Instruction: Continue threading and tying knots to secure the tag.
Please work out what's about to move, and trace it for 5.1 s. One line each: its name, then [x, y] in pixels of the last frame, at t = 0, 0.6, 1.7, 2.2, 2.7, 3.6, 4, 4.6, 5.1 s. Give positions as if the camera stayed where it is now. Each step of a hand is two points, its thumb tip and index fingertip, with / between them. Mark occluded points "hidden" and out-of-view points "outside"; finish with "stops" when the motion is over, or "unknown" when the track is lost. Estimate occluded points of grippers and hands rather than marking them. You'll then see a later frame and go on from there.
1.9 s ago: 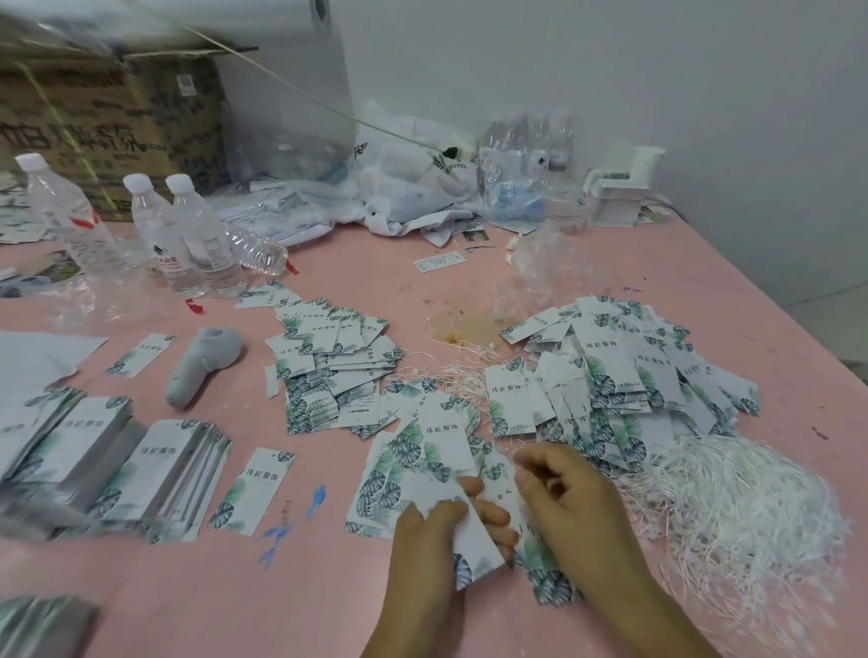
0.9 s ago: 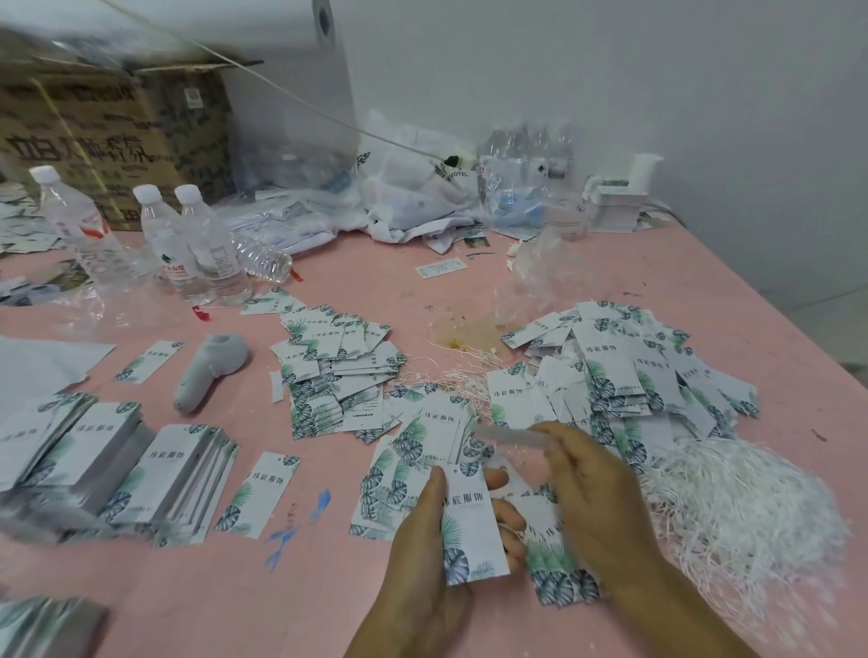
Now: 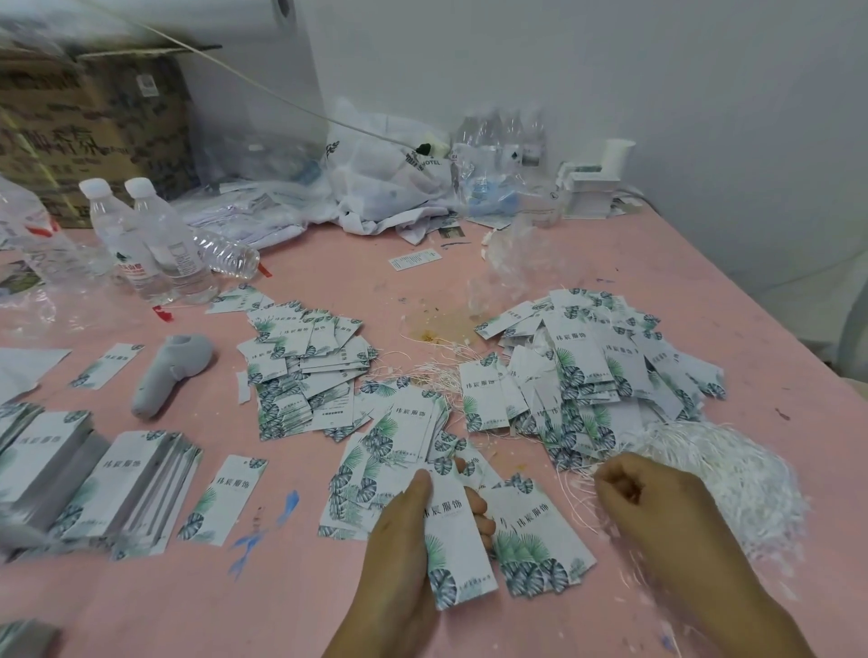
leaf-print paper tag: [454, 540] [451, 542] [464, 572] [451, 564] [428, 547] [461, 573] [459, 560] [438, 504] [442, 509]
white tag string: [593, 475] [599, 500] [481, 507] [479, 510] [476, 502] [456, 483] [529, 481] [477, 479] [471, 490]
left hand: [431, 474]/[478, 488] [449, 483]/[454, 470] [488, 507]/[489, 505] [465, 488]/[455, 491] [435, 471]/[425, 474] [471, 485]/[471, 498] [462, 528]/[482, 478] [468, 497]/[462, 468] [482, 511]/[469, 489]
right hand: [600, 492]/[595, 498] [609, 524]/[607, 540] [488, 521]/[484, 488] [502, 524]/[491, 517] [539, 516]/[516, 507] [458, 485]/[449, 486] [535, 453]/[519, 461] [484, 491]/[474, 477] [470, 499]/[477, 471]

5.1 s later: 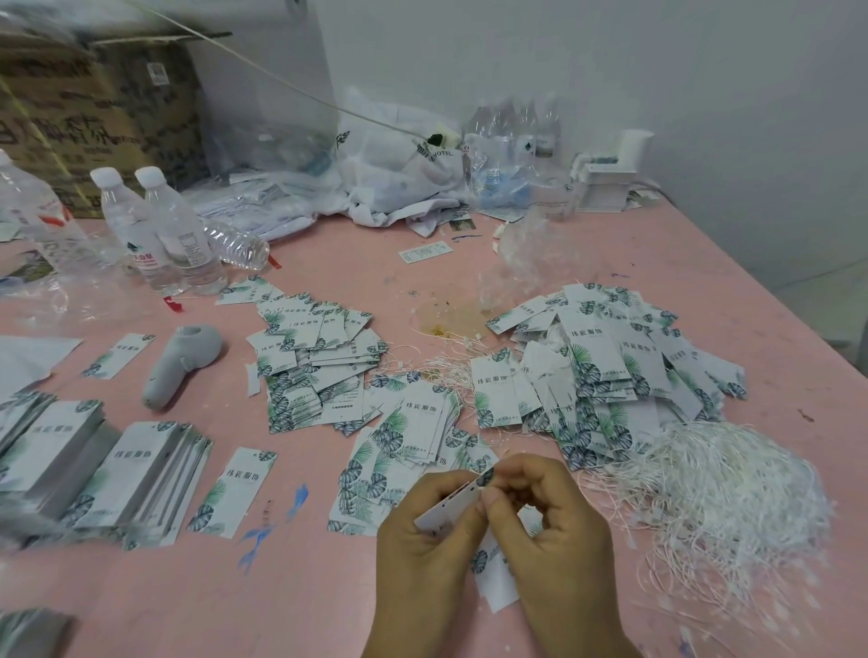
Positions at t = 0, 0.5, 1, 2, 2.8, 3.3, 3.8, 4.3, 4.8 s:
leaf-print paper tag: hidden [441, 512] [437, 512] [407, 498] [456, 509] [473, 504] [479, 521] [450, 528] [449, 533]
leaf-print paper tag: [454, 507] [478, 525] [494, 521] [467, 534] hidden hidden [493, 547] [486, 521] [480, 529]
white tag string: [484, 488] [493, 488] [485, 500] [467, 492] [475, 498] [479, 496] [482, 494] [439, 467] [423, 485]
left hand: [496, 511]/[481, 488] [465, 514]/[488, 485] [494, 509]/[483, 502] [470, 488]/[464, 496] [482, 514]/[470, 503] [494, 529]/[500, 489] [495, 503]/[488, 493] [405, 461]/[427, 466] [395, 456]/[401, 459]
right hand: [483, 497]/[492, 470] [493, 495]/[503, 468] [491, 502]/[496, 464] [491, 501]/[488, 471] [477, 508]/[477, 497] [487, 496]/[491, 494] [484, 502]/[483, 495] [543, 477]/[522, 469] [551, 471]/[526, 452]

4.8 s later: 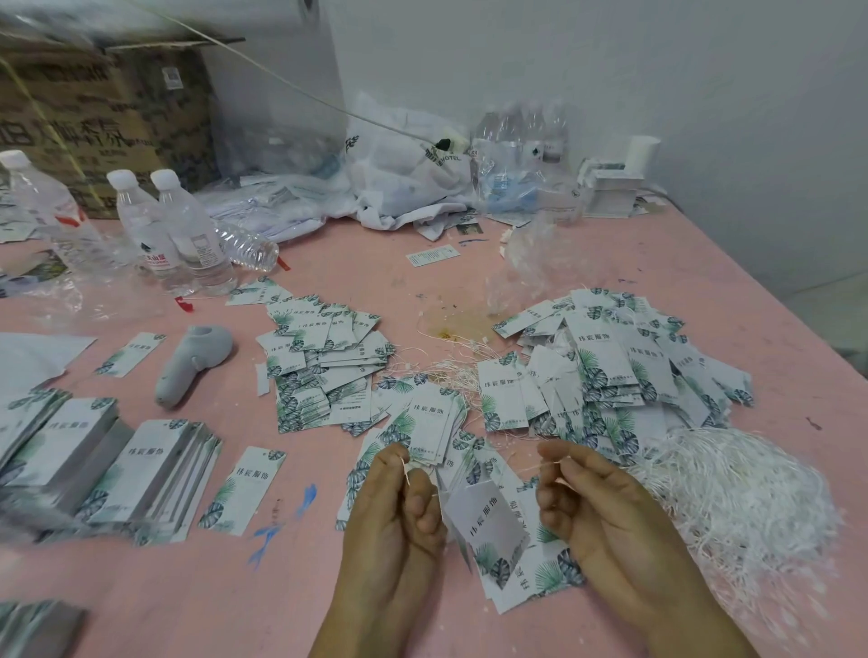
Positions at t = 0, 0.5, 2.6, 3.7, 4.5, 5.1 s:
leaf-print paper tag: [457, 535] hidden [422, 604] hidden hidden hidden
leaf-print paper tag: [488, 530] [512, 548] [454, 578] [466, 561] [488, 545] [493, 542]
white tag string: [431, 486] [496, 514] [487, 510] [487, 502] [497, 501] [498, 503]
left hand: [404, 457]/[410, 460] [498, 498]/[495, 503] [433, 468]/[438, 481] [453, 475]/[472, 499] [490, 508]/[491, 495] [490, 511]/[498, 517]
right hand: [558, 475]/[533, 455] [515, 505]/[514, 485] [499, 514]/[501, 505] [515, 515]/[500, 505] [507, 502]/[496, 489] [504, 506]/[498, 493]

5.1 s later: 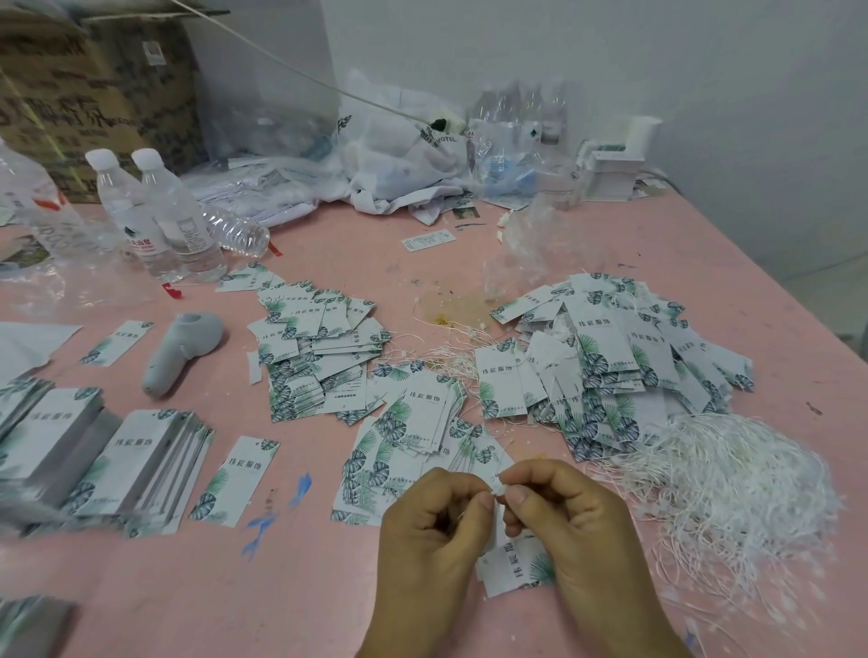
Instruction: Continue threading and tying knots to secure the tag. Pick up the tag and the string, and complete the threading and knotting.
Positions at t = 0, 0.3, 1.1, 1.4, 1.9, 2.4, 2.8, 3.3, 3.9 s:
leaf-print paper tag: [492, 532] [494, 531] [496, 535] [504, 538] [481, 544] [461, 550] [518, 494] [620, 352] [610, 335]
white tag string: [498, 493] [498, 495] [498, 493] [505, 501] [455, 486] [382, 466] hidden hidden hidden
left hand: [490, 501]/[497, 507] [491, 503]/[495, 509] [498, 508]/[503, 514] [511, 514]/[509, 514] [470, 501]/[460, 499] [369, 429]/[375, 428] [495, 511]/[498, 513] [478, 489]/[494, 478] [475, 502]/[487, 492]
right hand: [503, 495]/[497, 482] [503, 498]/[497, 483] [498, 502]/[494, 492] [504, 514]/[498, 495] [509, 501]/[501, 457] [463, 545]/[454, 532] [522, 493]/[504, 472] [628, 350]/[619, 330] [524, 514]/[513, 461]

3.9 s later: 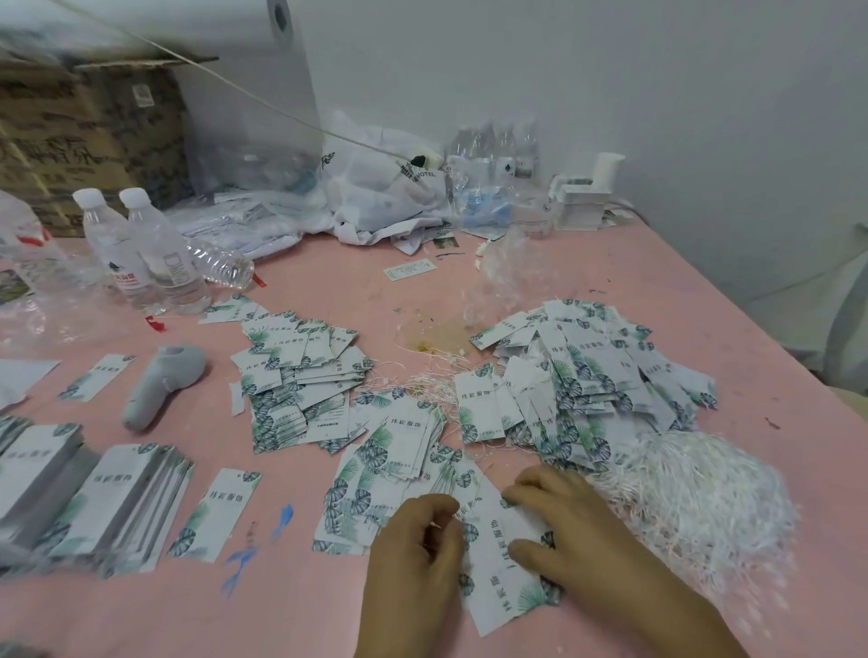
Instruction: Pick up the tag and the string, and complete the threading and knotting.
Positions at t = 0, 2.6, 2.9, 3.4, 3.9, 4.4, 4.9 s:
leaf-print paper tag: [513, 545] [374, 534] [434, 539] hidden hidden hidden hidden
leaf-print paper tag: [408, 441] [422, 462] [480, 519] [445, 555] [447, 560] [452, 572] [442, 558]
white tag string: hidden hidden hidden hidden [522, 486] [519, 484] [470, 517]
left hand: [455, 526]/[465, 516] [345, 487]/[392, 484] [395, 482]/[445, 482] [415, 488]/[451, 497] [427, 491]/[436, 482] [472, 528]/[453, 507] [496, 537]/[463, 516]
right hand: [503, 537]/[492, 485] [454, 466]/[435, 450] [505, 513]/[470, 483] [469, 577]/[446, 543] [522, 493]/[518, 494] [510, 493]/[506, 488] [493, 529]/[460, 513]

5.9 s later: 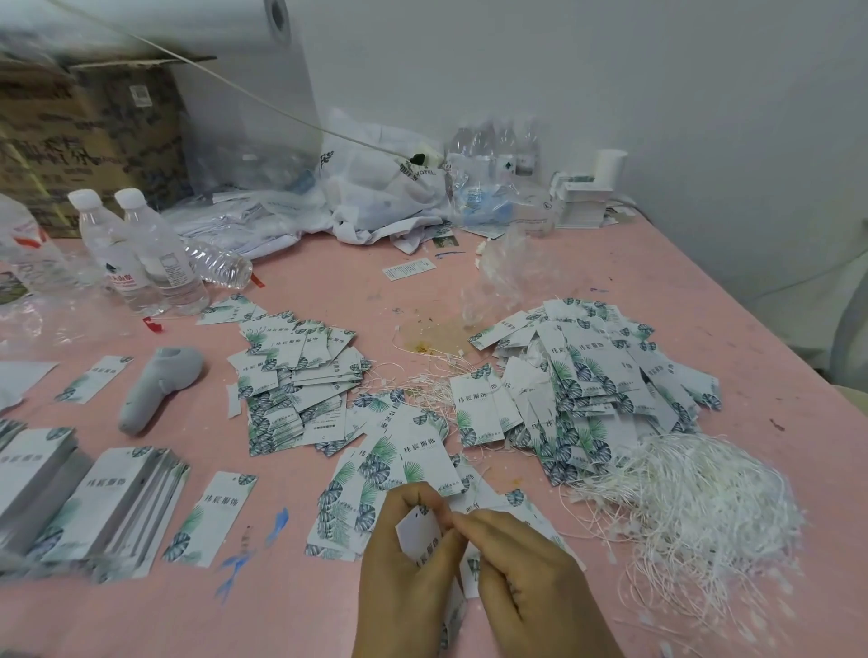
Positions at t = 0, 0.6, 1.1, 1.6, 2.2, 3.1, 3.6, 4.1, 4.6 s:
leaf-print paper tag: hidden hidden hidden hidden [430, 538] [434, 554] [416, 545] [427, 551] [439, 560]
leaf-print paper tag: [429, 564] [392, 556] [433, 580] [457, 581] [465, 573] [490, 585] [481, 562] [498, 614] [508, 620]
white tag string: [457, 522] [484, 477] [468, 523] [479, 522] [497, 517] [502, 533] [481, 507] [461, 523] [473, 526]
left hand: [468, 535]/[450, 517] [424, 506]/[384, 484] [478, 548]/[448, 510] [455, 538]/[476, 507] [480, 544]/[470, 503] [486, 543]/[461, 499] [446, 510]/[426, 482] [458, 525]/[441, 492] [468, 538]/[454, 505]
right hand: [487, 554]/[444, 512] [577, 466]/[560, 456] [472, 553]/[449, 508] [484, 520]/[481, 521] [478, 518]/[478, 524] [480, 529]/[479, 520] [524, 498]/[509, 495] [454, 536]/[464, 515] [479, 524]/[477, 533]

